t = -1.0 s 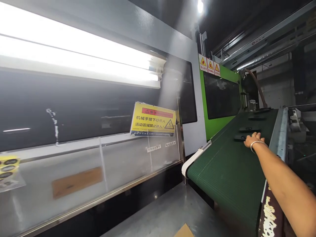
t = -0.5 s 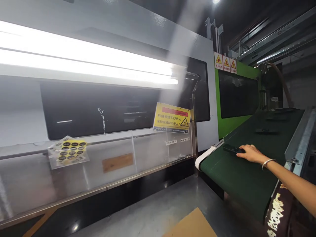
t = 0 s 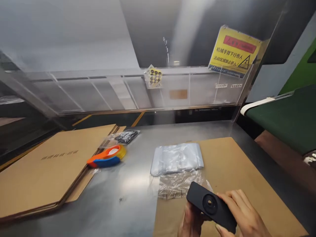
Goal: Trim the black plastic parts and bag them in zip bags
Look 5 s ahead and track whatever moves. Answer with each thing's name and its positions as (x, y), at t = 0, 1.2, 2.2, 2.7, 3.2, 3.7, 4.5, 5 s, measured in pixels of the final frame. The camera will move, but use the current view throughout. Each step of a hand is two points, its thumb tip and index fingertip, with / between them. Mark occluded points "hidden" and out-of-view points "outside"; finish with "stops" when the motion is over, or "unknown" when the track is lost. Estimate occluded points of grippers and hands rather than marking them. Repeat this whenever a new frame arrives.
black plastic housing: (211, 207) outside outside outside outside outside outside outside
beige wedge sponge: hidden (230, 215) outside outside outside outside outside outside
left hand: (186, 209)/(200, 194) (174, 236)/outside outside outside outside outside outside outside
right hand: (221, 220)/(217, 198) (231, 218)/(229, 204) outside outside outside outside outside outside

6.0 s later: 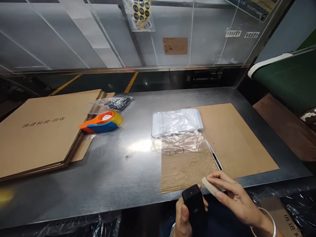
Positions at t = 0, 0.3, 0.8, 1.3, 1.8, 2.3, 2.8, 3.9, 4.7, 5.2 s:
black plastic housing: (195, 207) (188, 203) (181, 189) (186, 195) (189, 202) (197, 191) (202, 206) stops
beige wedge sponge: (211, 188) (196, 192) (204, 203) (205, 198) (231, 158) stops
left hand: (182, 204)/(200, 189) (176, 181)/(190, 176) (172, 175)/(185, 177) (178, 178)/(191, 183) (180, 178)/(195, 178) (201, 197)/(192, 177) (192, 190)/(210, 208) (194, 191)/(213, 221) (194, 191)/(212, 219) (193, 191)/(211, 222)
right hand: (218, 195)/(207, 181) (203, 205)/(195, 186) (213, 215)/(199, 203) (210, 209)/(195, 198) (228, 159)/(226, 151) (214, 190)/(209, 169) (211, 192)/(207, 183) (210, 197)/(210, 193) stops

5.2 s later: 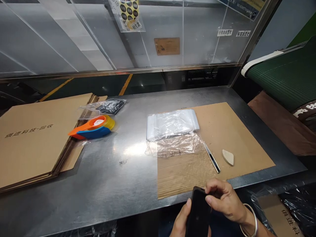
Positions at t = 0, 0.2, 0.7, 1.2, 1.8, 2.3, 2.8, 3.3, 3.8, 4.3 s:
black plastic housing: (198, 213) (198, 213) (178, 203) (164, 193) (159, 195) (158, 195) (158, 196) (156, 197) (153, 200) (137, 214)
slim utility knife: (211, 157) (211, 157) (209, 151) (195, 205) (180, 223) (180, 221) (181, 222) (181, 222) (181, 223) (177, 216)
left hand: (189, 196)/(208, 228) (189, 195)/(209, 223) (168, 186)/(187, 181) (153, 185)/(168, 173) (146, 190)/(159, 173) (144, 192)/(159, 174) (144, 193)/(157, 174) (140, 198)/(154, 176) (136, 206)/(151, 180) outside/(131, 195)
right hand: (206, 201)/(207, 198) (209, 186)/(209, 186) (210, 156)/(210, 155) (198, 213)/(202, 226) (183, 226)/outside (183, 226)/outside (184, 224)/outside (184, 227)/outside (183, 227)/outside (187, 222)/(179, 213)

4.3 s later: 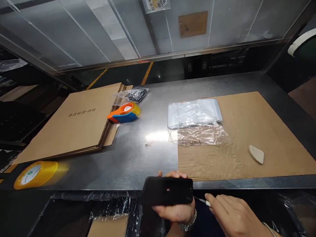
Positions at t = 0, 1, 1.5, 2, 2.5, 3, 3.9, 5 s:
black plastic housing: (168, 191) (167, 196) (170, 181) (179, 181) (181, 182) (181, 182) (187, 180) (185, 181)
slim utility knife: (205, 202) (201, 204) (205, 189) (210, 197) (210, 198) (210, 197) (214, 195) (220, 197)
left hand: (151, 207)/(161, 174) (152, 215)/(159, 178) (156, 185)/(167, 167) (168, 175)/(180, 162) (168, 177)/(180, 162) (168, 177)/(181, 163) (176, 170)/(189, 161) (173, 175)/(185, 161)
right hand: (216, 211)/(205, 200) (218, 210)/(204, 196) (219, 196)/(208, 182) (220, 202)/(211, 188) (219, 203)/(210, 188) (219, 202)/(211, 189) (220, 198)/(224, 206) (214, 205)/(214, 210)

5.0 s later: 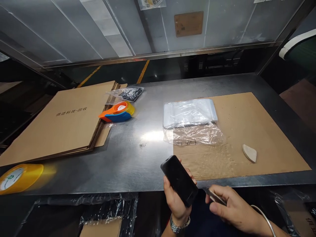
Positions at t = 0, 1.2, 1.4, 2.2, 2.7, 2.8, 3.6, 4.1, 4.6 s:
black plastic housing: (179, 181) (191, 180) (194, 181) (209, 187) (214, 207) (215, 207) (213, 203) (211, 200) hidden
slim utility knife: (214, 196) (210, 200) (218, 185) (207, 210) (214, 178) (216, 175) (221, 177) (233, 177) (218, 190)
left hand: (167, 175)/(179, 161) (182, 169)/(194, 164) (185, 169)/(199, 166) (202, 175)/(212, 183) (203, 182)/(226, 209) (204, 182)/(226, 212) unknown
right hand: (207, 204)/(208, 209) (207, 199)/(204, 203) (210, 189)/(212, 196) (206, 215)/(217, 215) (211, 180)/(211, 180) (212, 177)/(210, 175) (213, 179)/(218, 188) (220, 167)/(223, 177) (212, 199)/(211, 186)

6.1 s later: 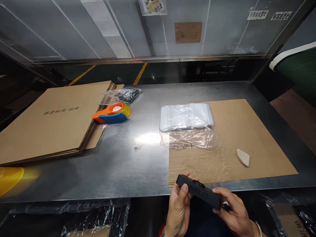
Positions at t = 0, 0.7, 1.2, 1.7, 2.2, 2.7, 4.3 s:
black plastic housing: (199, 192) (205, 204) (208, 207) (209, 209) (209, 209) (208, 209) (193, 163)
slim utility knife: (225, 205) (210, 195) (210, 192) (211, 194) (211, 195) (210, 188) (215, 163)
left hand: (185, 183)/(186, 174) (199, 195)/(194, 182) (202, 198)/(197, 183) (201, 196)/(197, 184) (203, 199)/(199, 186) (201, 197)/(200, 187) unknown
right hand: (220, 209)/(214, 190) (214, 197)/(206, 190) (214, 193)/(209, 191) (214, 197)/(206, 190) (213, 197)/(206, 190) (213, 189)/(210, 198) (195, 124)/(196, 119)

